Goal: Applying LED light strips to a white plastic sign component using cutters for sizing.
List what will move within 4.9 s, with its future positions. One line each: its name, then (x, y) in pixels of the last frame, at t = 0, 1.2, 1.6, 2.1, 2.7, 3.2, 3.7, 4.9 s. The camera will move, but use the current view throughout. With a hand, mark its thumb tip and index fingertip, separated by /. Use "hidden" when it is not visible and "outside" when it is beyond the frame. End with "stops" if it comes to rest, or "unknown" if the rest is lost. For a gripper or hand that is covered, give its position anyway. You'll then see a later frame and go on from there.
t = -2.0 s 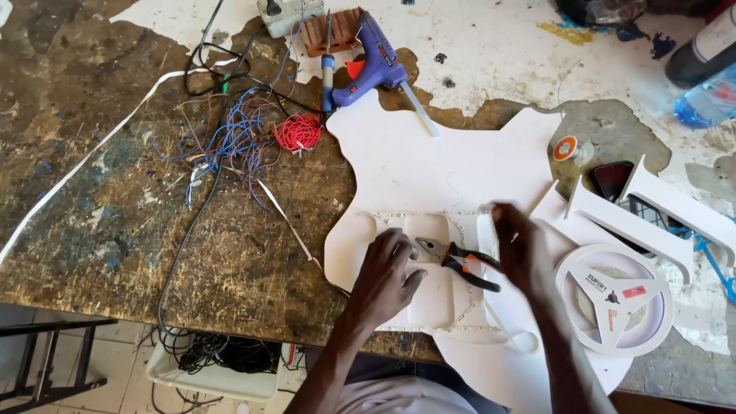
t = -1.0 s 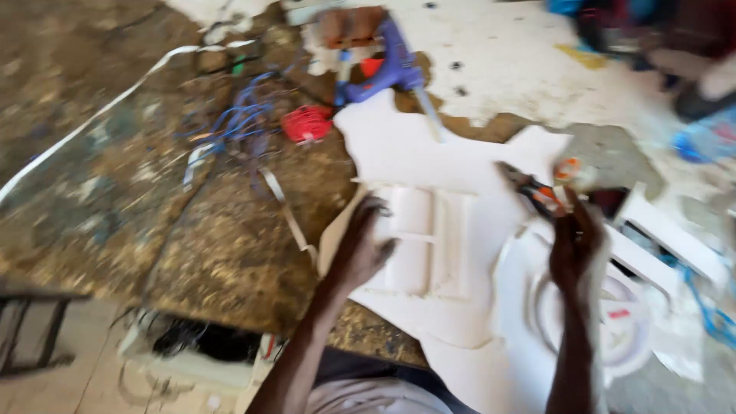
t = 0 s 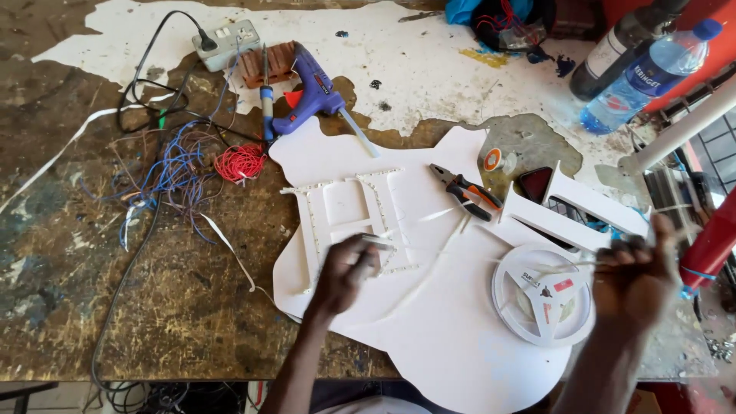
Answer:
white plastic letter H with LED strips: (347, 227) (347, 227) (347, 227) (347, 227) (344, 228) (376, 265) stops
short piece of white LED strip: (385, 243) (378, 277) (365, 275) (368, 276) (412, 242) (378, 252) (349, 254) (348, 257)
left hand: (374, 247)/(388, 251) (385, 287)/(389, 284) (343, 280)/(343, 275) (344, 285)/(351, 282) (337, 256)/(308, 225) (347, 288)/(332, 250) (327, 254)/(329, 249) (334, 254)/(321, 247)
right hand: (660, 231)/(656, 223) (398, 299)/(378, 277) (522, 256)/(508, 231) (397, 296)/(397, 262) (427, 252)/(424, 250) (390, 252)/(393, 263) (364, 254)/(368, 266) (359, 256)/(366, 265)

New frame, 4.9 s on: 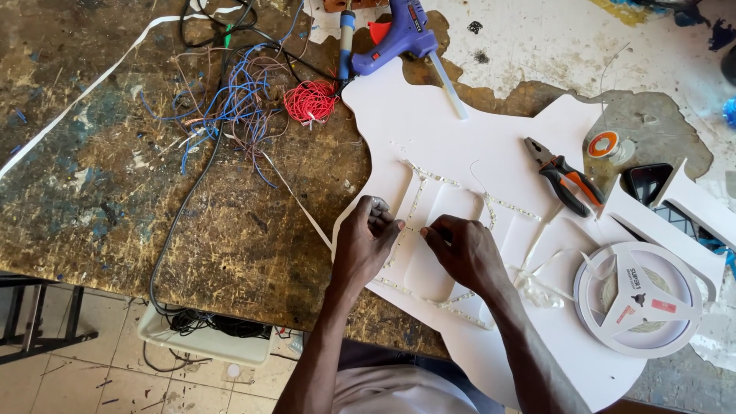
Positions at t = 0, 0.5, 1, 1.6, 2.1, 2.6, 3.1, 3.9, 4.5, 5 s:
short piece of white LED strip: (414, 230) (415, 229) (424, 231) (430, 229) (429, 229) (428, 231) (430, 231) (439, 235) stops
left hand: (400, 225)/(386, 215) (400, 227)/(390, 219) (398, 230)/(406, 229) (423, 264)/(421, 235) (424, 261)/(420, 233) (423, 259)/(421, 231) (423, 261)/(426, 234) (418, 259)/(428, 232) (420, 259)/(433, 230) (414, 263)/(431, 236)
right hand: (427, 232)/(431, 242) (429, 231)/(431, 238) (438, 233)/(436, 234) (437, 227)/(436, 229) (439, 228)/(436, 230) (436, 230)/(436, 231) (436, 231)/(434, 230) (457, 244)/(446, 237) (457, 244)/(444, 237) (450, 243)/(443, 242)

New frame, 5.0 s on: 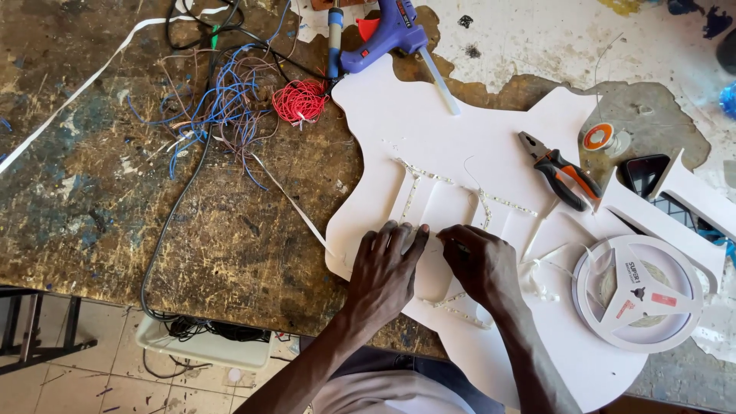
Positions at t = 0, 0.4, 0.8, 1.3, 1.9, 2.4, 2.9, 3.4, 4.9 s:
short piece of white LED strip: (435, 233) (422, 233) (428, 236) (424, 231) (426, 233) (425, 237) (437, 235) (455, 245) (447, 249)
left hand: (410, 262)/(426, 235) (394, 260)/(396, 227) (419, 267)/(412, 232) (372, 244)/(381, 221) (384, 253)/(400, 235) (386, 253)/(397, 240) (429, 257)/(437, 243) (417, 247)/(433, 245) (405, 255)/(405, 213)
right hand: (446, 242)/(438, 240) (451, 243)/(442, 240) (449, 243)/(441, 241) (450, 244)/(442, 244) (451, 241)/(444, 245) (448, 244)/(440, 247) (444, 244)/(439, 238) (480, 254)/(472, 246) (474, 265)/(484, 237)

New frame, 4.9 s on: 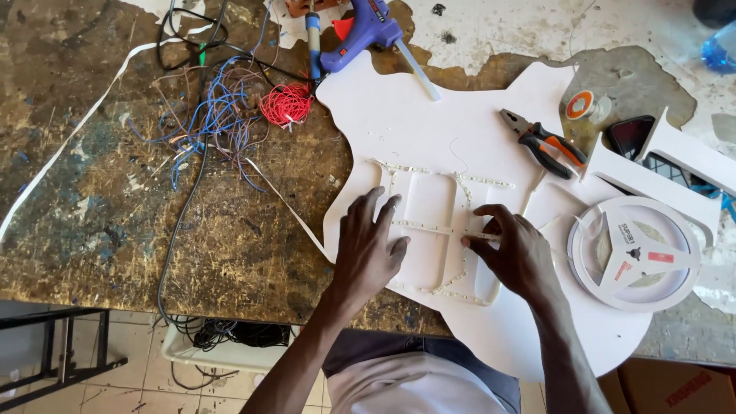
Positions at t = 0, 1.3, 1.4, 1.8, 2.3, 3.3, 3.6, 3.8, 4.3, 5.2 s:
white plastic letter H with LED strips: (428, 229) (429, 229) (428, 229) (429, 230) (428, 229) (436, 235) (433, 235) (436, 233) (406, 230) (402, 232)
short piece of white LED strip: (443, 230) (442, 230) (441, 230) (442, 230) (442, 229) (434, 235) (433, 236) (434, 233) (415, 230) (446, 232)
left hand: (403, 240)/(397, 199) (403, 236)/(391, 214) (401, 236)/(391, 212) (403, 236)/(391, 217) (404, 233)/(390, 217) (401, 234)/(364, 209) (393, 232)/(368, 203) (402, 234)/(367, 204) (381, 233)/(370, 207) (436, 237)/(433, 235)
right hand: (471, 243)/(478, 216) (462, 243)/(484, 204) (462, 243)/(484, 204) (464, 241)/(484, 204) (462, 239)/(483, 203) (482, 250)/(505, 250) (481, 252)/(493, 230) (486, 244)/(498, 224) (469, 237)/(470, 208) (459, 239)/(453, 225)

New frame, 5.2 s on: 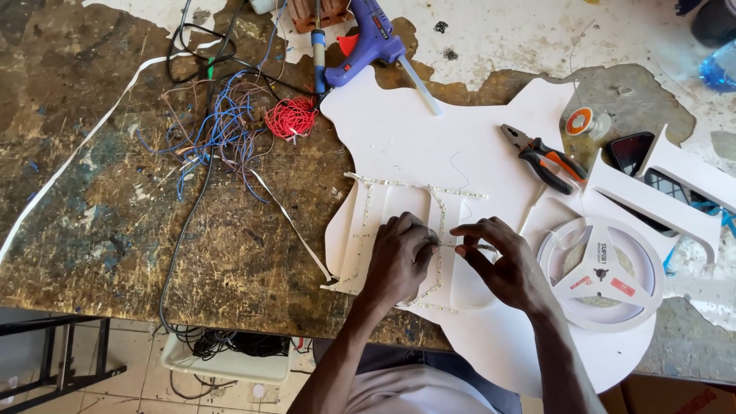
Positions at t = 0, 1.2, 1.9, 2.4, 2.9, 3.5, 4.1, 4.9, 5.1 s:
pliers with orange and black handles: (542, 158) (494, 238) (481, 244) (487, 241) (463, 224) (453, 219) stops
short piece of white LED strip: (446, 244) (451, 210) (445, 212) (450, 212) (437, 206) (428, 199) stops
left hand: (436, 248)/(433, 246) (439, 217)/(435, 213) (441, 220)/(439, 217) (433, 224)/(431, 200) (434, 220)/(428, 195) stops
right hand: (459, 251)/(452, 237) (495, 264)/(490, 220) (467, 255)/(458, 244) (498, 258)/(489, 222) (478, 244)/(474, 203) (463, 243)/(458, 212) (469, 239)/(459, 217) (466, 242)/(463, 218) (462, 242)/(461, 219)

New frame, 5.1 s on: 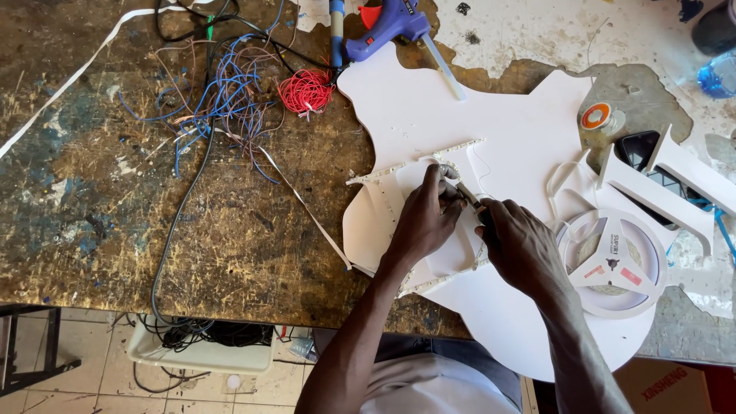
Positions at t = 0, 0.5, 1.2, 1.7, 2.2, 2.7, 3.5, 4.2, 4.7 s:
pliers with orange and black handles: (480, 208) (479, 206) (481, 207) (486, 204) (509, 187) (507, 191) stops
short piece of white LED strip: (459, 187) (457, 186) (457, 185) (461, 187) (462, 204) (465, 200) (463, 195) (462, 204) hidden
left hand: (458, 205)/(454, 182) (458, 204)/(453, 182) (459, 206)/(454, 184) (462, 207)/(459, 186) (454, 206)/(468, 177) (461, 201)/(459, 183) (470, 197)/(462, 176) (455, 206)/(459, 205) (449, 219)/(473, 209)
right hand: (485, 232)/(484, 208) (484, 224)/(481, 204) (472, 224)/(485, 207) (492, 217)/(491, 205) (508, 207)/(521, 181) (505, 208)/(522, 184) stops

